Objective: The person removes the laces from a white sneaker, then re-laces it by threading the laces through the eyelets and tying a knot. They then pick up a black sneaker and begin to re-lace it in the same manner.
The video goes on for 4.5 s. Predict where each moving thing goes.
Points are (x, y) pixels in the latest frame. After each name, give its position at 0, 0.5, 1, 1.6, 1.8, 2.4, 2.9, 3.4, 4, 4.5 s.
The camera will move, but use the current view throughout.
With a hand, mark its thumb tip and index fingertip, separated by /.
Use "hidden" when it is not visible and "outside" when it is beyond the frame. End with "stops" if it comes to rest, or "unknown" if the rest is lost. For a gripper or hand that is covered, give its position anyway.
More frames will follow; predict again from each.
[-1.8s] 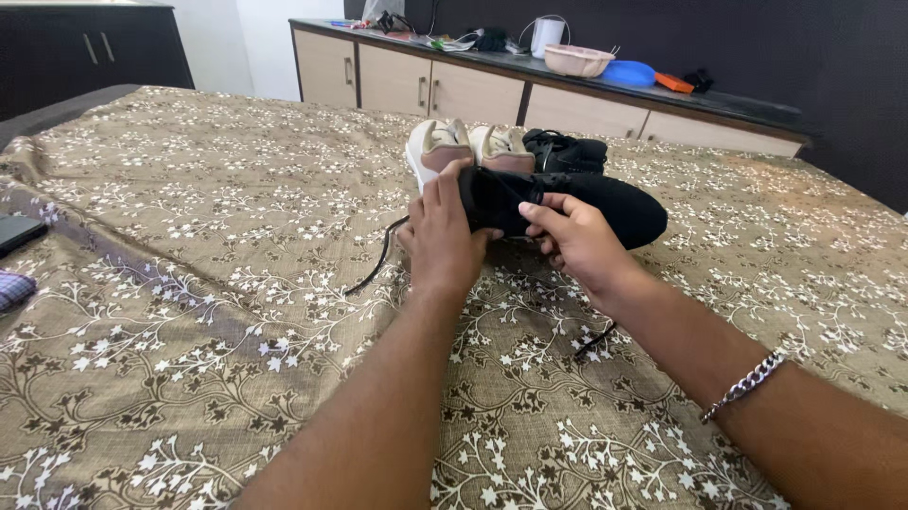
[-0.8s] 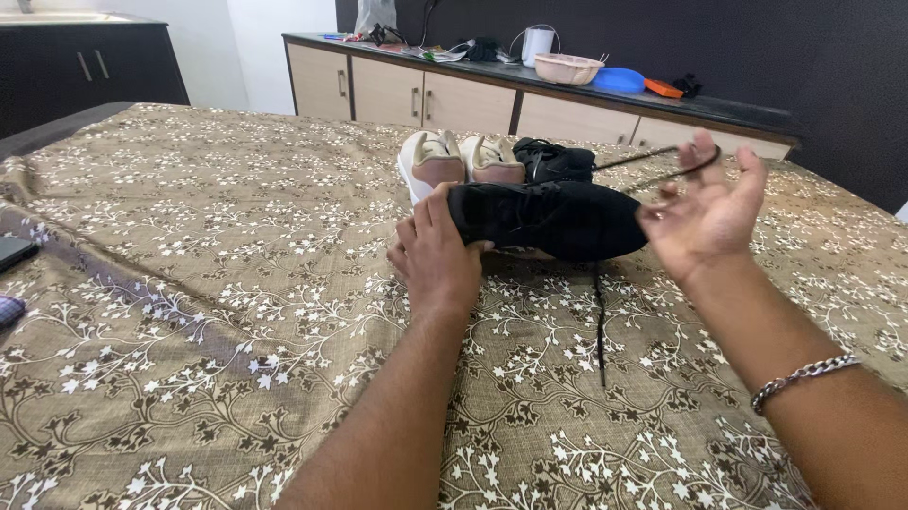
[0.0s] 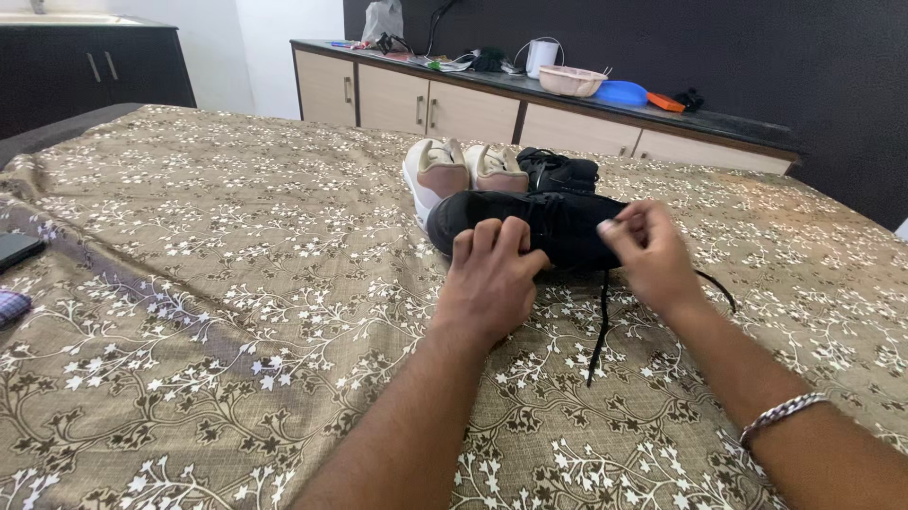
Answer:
black shoelace: (604, 269) (553, 250) (529, 238) (531, 226) (551, 207) (531, 224) (567, 200) (555, 220) (541, 181) (549, 222)
left hand: (527, 284)/(539, 264) (543, 253)/(536, 236) (510, 244)/(506, 236) (514, 244)/(510, 239) (514, 244)/(511, 239) (522, 256)/(511, 223) (532, 249)/(514, 226) (551, 236)/(541, 226) (557, 187)/(530, 175) (549, 239)/(531, 217)
right hand: (609, 224)/(622, 225) (554, 243)/(560, 236) (525, 237)/(534, 227) (532, 217)/(534, 225) (561, 189)/(555, 199) (531, 225)/(539, 224) (583, 186)/(580, 187) (572, 215)/(559, 203) (542, 238)/(537, 219) (551, 229)/(544, 222)

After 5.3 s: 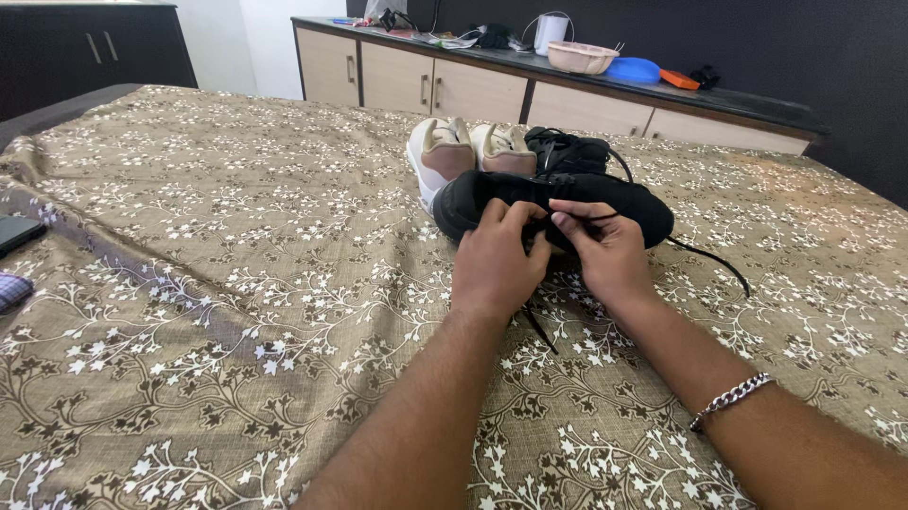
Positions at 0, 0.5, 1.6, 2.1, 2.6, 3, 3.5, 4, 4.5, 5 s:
black shoelace: (579, 214) (607, 197) (584, 212) (603, 218) (595, 220) (592, 219) (607, 202) (640, 211) (554, 214) (551, 209)
left hand: (543, 236)/(536, 216) (541, 237)/(537, 216) (540, 239)/(536, 216) (534, 242)/(536, 214) (531, 245)/(540, 212) (530, 231)/(540, 208) (532, 230)/(526, 212) (535, 229)/(528, 216) (545, 221)/(534, 223) (562, 255)/(555, 243)
right hand: (558, 219)/(552, 207) (573, 214)/(579, 190) (566, 215)/(560, 209) (566, 219)/(569, 198) (563, 219)/(559, 213) (562, 219)/(560, 213) (586, 200)/(580, 198) (673, 192)/(657, 196) (555, 219)/(551, 195) (555, 215)/(549, 209)

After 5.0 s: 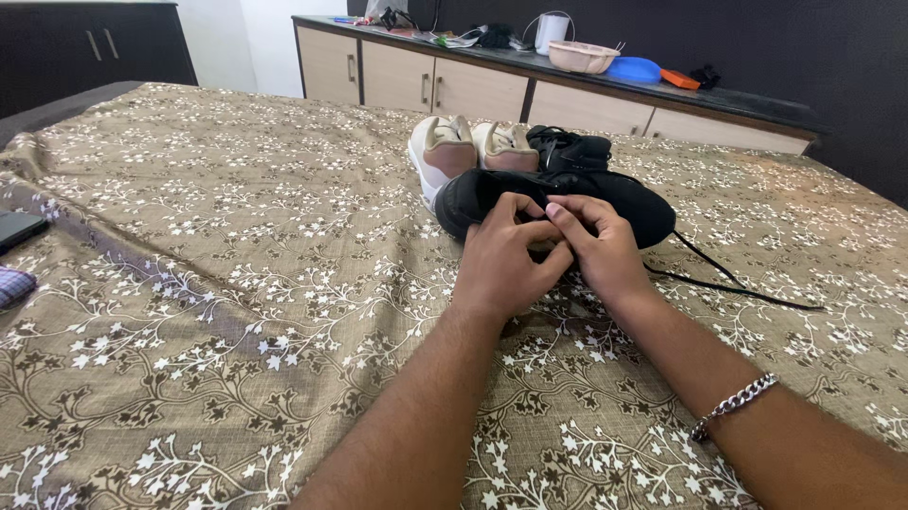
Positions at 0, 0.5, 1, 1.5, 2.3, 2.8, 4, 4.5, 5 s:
black shoelace: (553, 205) (555, 206) (542, 212) (536, 213) (530, 242) (542, 229) (552, 236) (545, 221) (530, 236)
left hand: (565, 251)/(558, 239) (531, 232)/(520, 216) (526, 225)/(518, 220) (532, 236)/(510, 213) (528, 223)/(534, 203) (545, 228)/(552, 217) (528, 232)/(529, 206) (520, 227)/(521, 223) (518, 229)/(515, 221)
right hand: (558, 211)/(551, 205) (559, 213)/(559, 214) (557, 216)/(566, 221) (548, 208)/(544, 217) (539, 262)/(545, 265) (576, 197)/(545, 202) (559, 239)/(567, 259) (552, 217)/(555, 217) (540, 252)/(539, 244)

